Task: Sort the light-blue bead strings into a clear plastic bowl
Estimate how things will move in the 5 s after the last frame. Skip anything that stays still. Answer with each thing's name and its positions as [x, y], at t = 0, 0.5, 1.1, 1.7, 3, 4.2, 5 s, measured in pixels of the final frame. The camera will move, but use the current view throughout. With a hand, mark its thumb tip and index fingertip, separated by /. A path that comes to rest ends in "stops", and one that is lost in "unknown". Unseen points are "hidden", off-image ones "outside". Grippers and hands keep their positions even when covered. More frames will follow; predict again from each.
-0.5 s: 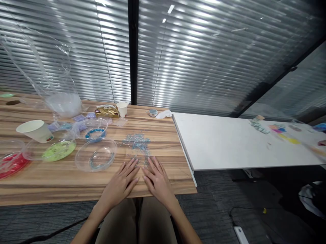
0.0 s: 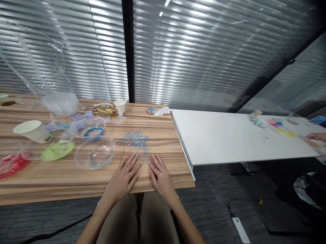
left hand: [138, 174]/[143, 163] [140, 177]/[147, 167] [147, 175]/[150, 162] [147, 174]/[149, 161] [145, 174]/[147, 161] [145, 176]/[147, 161] [146, 168]/[149, 155]
right hand: [151, 170]/[146, 163] [150, 171]/[145, 164] [152, 164]/[148, 157] [151, 166]/[147, 160] [151, 167]/[147, 162] [149, 169]/[146, 159] [148, 168]/[144, 158]

